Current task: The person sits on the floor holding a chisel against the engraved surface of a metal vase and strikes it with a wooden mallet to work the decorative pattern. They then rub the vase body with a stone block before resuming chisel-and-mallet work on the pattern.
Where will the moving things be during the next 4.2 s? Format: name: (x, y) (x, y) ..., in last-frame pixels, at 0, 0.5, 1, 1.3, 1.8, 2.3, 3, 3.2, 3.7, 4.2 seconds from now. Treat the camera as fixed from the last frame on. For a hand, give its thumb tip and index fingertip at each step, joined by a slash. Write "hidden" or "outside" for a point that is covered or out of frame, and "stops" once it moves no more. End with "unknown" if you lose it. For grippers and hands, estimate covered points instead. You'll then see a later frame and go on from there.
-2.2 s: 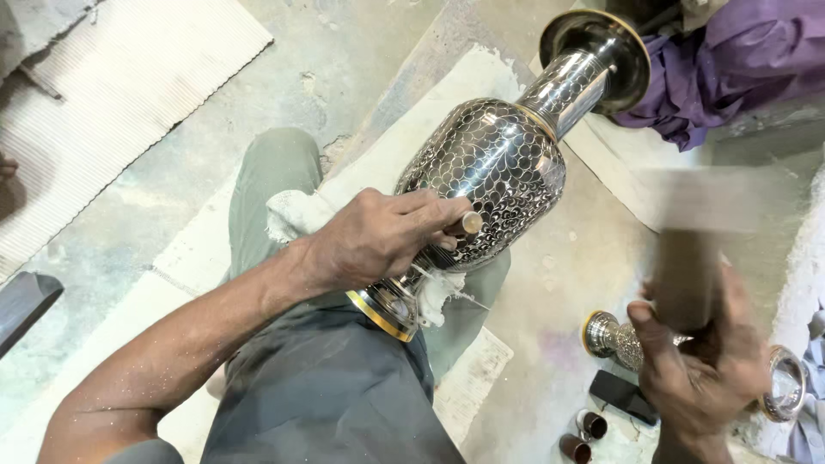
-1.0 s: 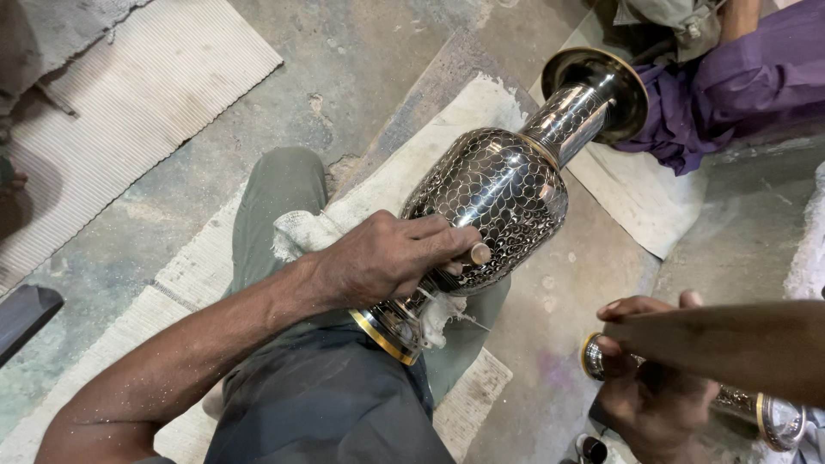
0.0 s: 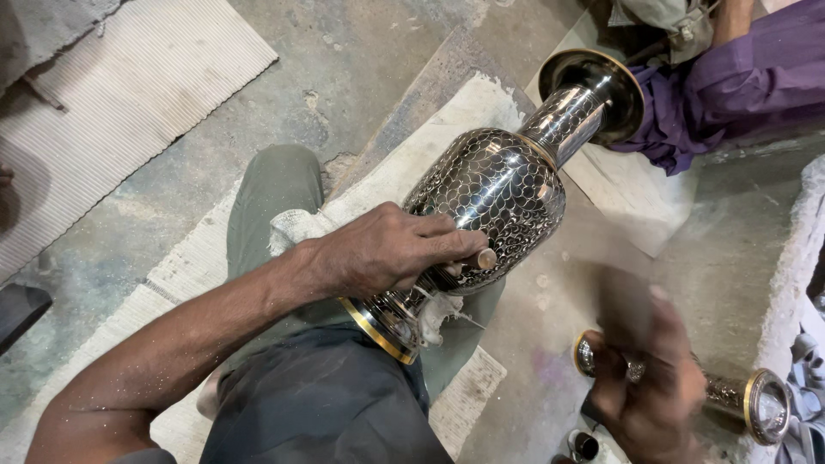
metal chisel: (476, 260) (465, 241) (468, 244) (468, 246) (470, 250) (469, 245) (467, 237) (467, 235) (465, 228) (475, 233)
wooden stick mallet: (621, 299) (660, 285) (731, 325) (559, 263) (647, 272) (550, 270) (568, 289) (751, 333) (613, 281) (602, 268)
left hand: (417, 262)/(480, 239) (439, 254)/(469, 219) (435, 249)/(471, 218) (429, 245)/(474, 221) (419, 252)/(465, 232) (442, 256)/(472, 238) (434, 241)/(465, 241) (443, 251)/(475, 207) (455, 249)/(483, 207) (451, 246)/(487, 206)
right hand: (620, 340)/(667, 292) (631, 345)/(700, 312) (638, 337)/(713, 287) (643, 325)/(652, 281) (625, 325)/(693, 279) (640, 327)/(663, 285) (680, 363)/(680, 318) (676, 353)/(724, 320) (660, 346)/(698, 301) (674, 359)/(697, 310)

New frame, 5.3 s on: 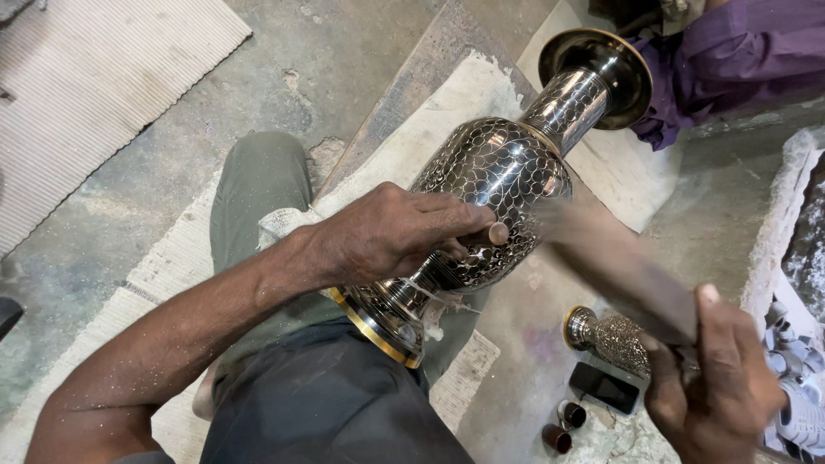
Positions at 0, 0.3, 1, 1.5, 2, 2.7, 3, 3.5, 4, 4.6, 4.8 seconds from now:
metal chisel: (485, 236) (470, 239) (489, 224) (490, 205) (501, 232) (501, 235) (502, 238) (502, 241) (504, 244) (513, 225) (514, 232)
wooden stick mallet: (621, 276) (581, 274) (681, 294) (613, 261) (735, 348) (687, 262) (607, 259) (703, 273) (608, 276) (692, 277) (635, 285)
left hand: (448, 243)/(498, 220) (436, 243)/(499, 212) (462, 243)/(505, 207) (467, 230)/(501, 208) (477, 252)/(515, 213) (466, 249)/(518, 212) (455, 246)/(526, 222) (462, 260)/(525, 219) (464, 252)/(525, 228) (467, 245)/(530, 203) (462, 246)/(532, 207)
right hand: (652, 331)/(686, 295) (666, 338)/(671, 298) (673, 338)/(726, 308) (669, 335)/(685, 288) (679, 335)/(761, 303) (636, 314)/(697, 281) (632, 318)/(684, 286) (637, 325)/(703, 289) (638, 325)/(682, 299) (648, 338)/(696, 300) (651, 332)/(670, 305)

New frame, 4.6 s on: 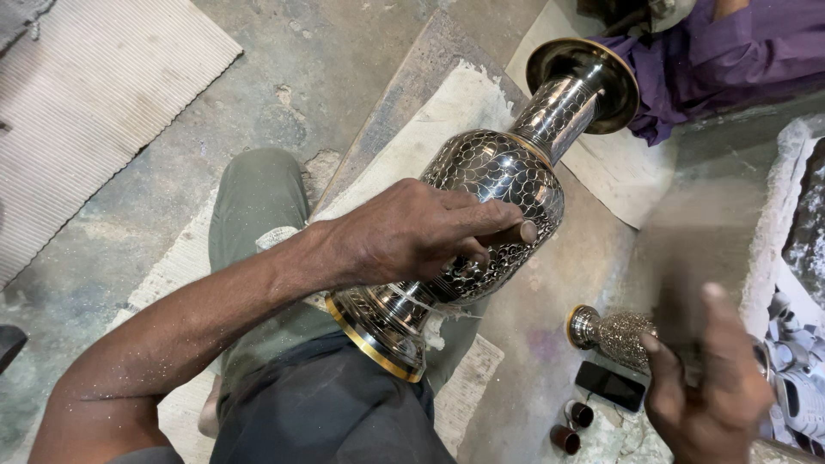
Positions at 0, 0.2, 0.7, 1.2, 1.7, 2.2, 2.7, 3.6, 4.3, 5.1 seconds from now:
metal chisel: (508, 235) (509, 242) (514, 238) (511, 243) (511, 247) (503, 251) (512, 232) (518, 222) (520, 228) (524, 233)
wooden stick mallet: (690, 277) (634, 286) (646, 289) (622, 271) (721, 286) (599, 278) (730, 311) (600, 245) (636, 260) (640, 262)
left hand: (464, 254)/(522, 213) (458, 256)/(524, 217) (479, 253)/(532, 220) (458, 256)/(533, 229) (457, 251)/(532, 233) (449, 246)/(533, 227) (449, 234)/(529, 214) (473, 234)/(537, 201) (462, 236)/(534, 215) (478, 235)/(551, 218)
right hand: (648, 340)/(694, 300) (652, 333)/(669, 306) (638, 325)/(672, 292) (639, 321)/(692, 294) (639, 323)/(677, 306) (643, 327)/(683, 305) (647, 332)/(688, 311) (623, 308)/(666, 272) (624, 306)/(679, 274) (628, 318)/(679, 288)

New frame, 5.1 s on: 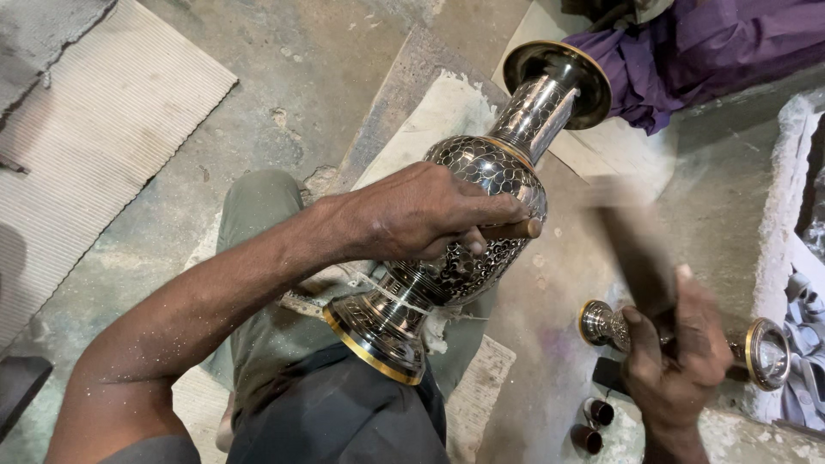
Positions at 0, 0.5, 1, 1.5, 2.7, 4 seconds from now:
metal chisel: (512, 231) (508, 228) (518, 216) (484, 220) (491, 225) (496, 215)
wooden stick mallet: (635, 251) (602, 252) (710, 240) (626, 250) (665, 240) (684, 242)
left hand: (469, 236)/(535, 214) (477, 223)/(536, 211) (499, 240)/(541, 204) (464, 236)/(501, 201) (468, 231)/(504, 204) (477, 240)/(509, 206)
right hand: (630, 309)/(675, 275) (650, 314)/(688, 280) (651, 298)/(686, 268) (630, 305)/(688, 286) (621, 296)/(680, 244) (630, 311)/(696, 260)

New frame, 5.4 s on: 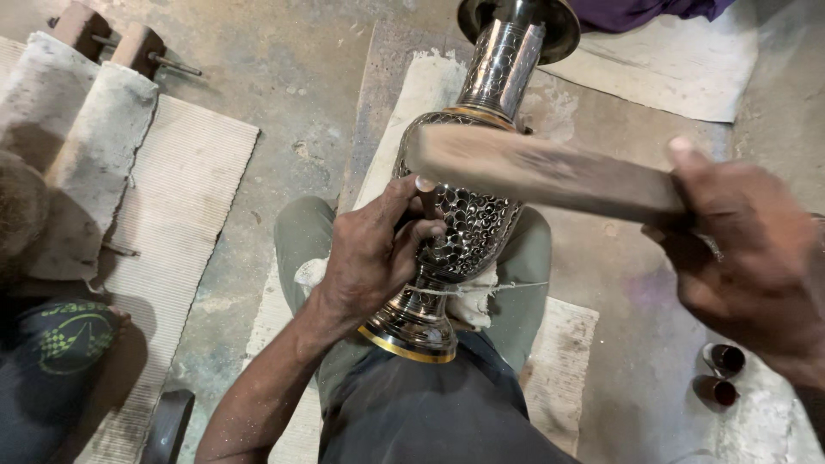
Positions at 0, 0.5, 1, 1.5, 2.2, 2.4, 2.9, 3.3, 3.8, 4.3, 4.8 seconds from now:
metal chisel: (425, 200) (416, 209) (433, 206) (439, 206) (439, 210) (440, 212) (455, 214) (488, 233) (523, 288) stops
wooden stick mallet: (561, 178) (550, 186) (566, 181) (601, 169) (720, 139) (588, 190) (638, 245) (718, 257) (676, 362) (671, 421) (571, 334)
left hand: (439, 219)/(431, 179) (440, 224)/(435, 186) (436, 223)/(435, 190) (440, 232)/(443, 182) (434, 231)/(443, 192) (433, 230)/(441, 189) (443, 237)/(452, 189) (467, 237)/(500, 225) (479, 261)/(536, 268) (472, 256)/(530, 259) (481, 255)/(542, 254)
right hand: (648, 234)/(675, 152) (662, 228)/(664, 164) (683, 235)/(671, 157) (693, 246)/(686, 165) (706, 252)/(680, 189) (703, 252)/(681, 176) (711, 291)/(748, 230) (638, 293)/(696, 267) (566, 351)/(603, 338) (562, 373)/(607, 362) (540, 358)/(585, 350)

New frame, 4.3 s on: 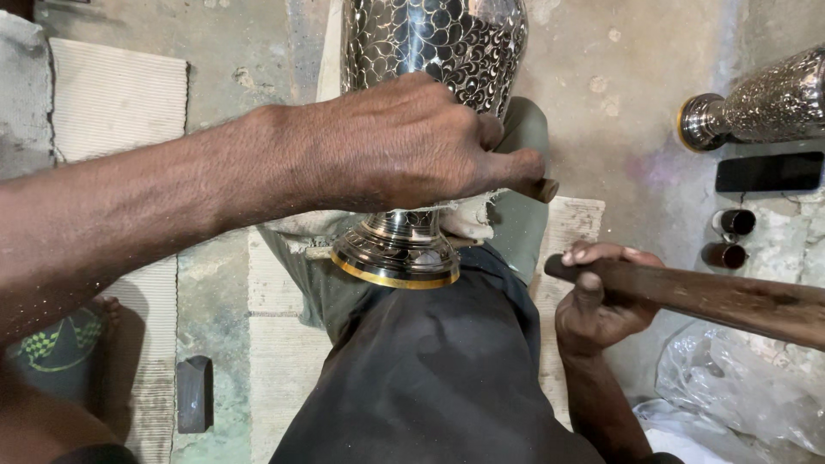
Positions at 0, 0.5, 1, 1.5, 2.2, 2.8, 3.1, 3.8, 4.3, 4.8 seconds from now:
metal chisel: (535, 187) (535, 186) (541, 192) (540, 193) (523, 176) (523, 185) (524, 185) (522, 193) (523, 192) (512, 202)
wooden stick mallet: (703, 296) (585, 228) (666, 266) (651, 266) (718, 286) (628, 216) (727, 274) (671, 257) (610, 228) (678, 294)
left hand: (466, 161)/(535, 150) (476, 156)/(549, 140) (482, 160)/(551, 148) (492, 162)/(551, 152) (451, 141)/(523, 136) (457, 159)/(529, 149) (449, 151)/(523, 145) (460, 154)/(535, 154) (464, 156)/(533, 154) (469, 169)/(518, 174)
right hand: (580, 270)/(628, 250) (553, 259)/(601, 242) (570, 264)/(622, 247) (561, 264)/(603, 255) (608, 260)/(674, 240) (596, 250)/(662, 228) (611, 244)/(705, 222) (602, 236)/(643, 226) (600, 248)/(660, 222) (591, 243)/(626, 234)

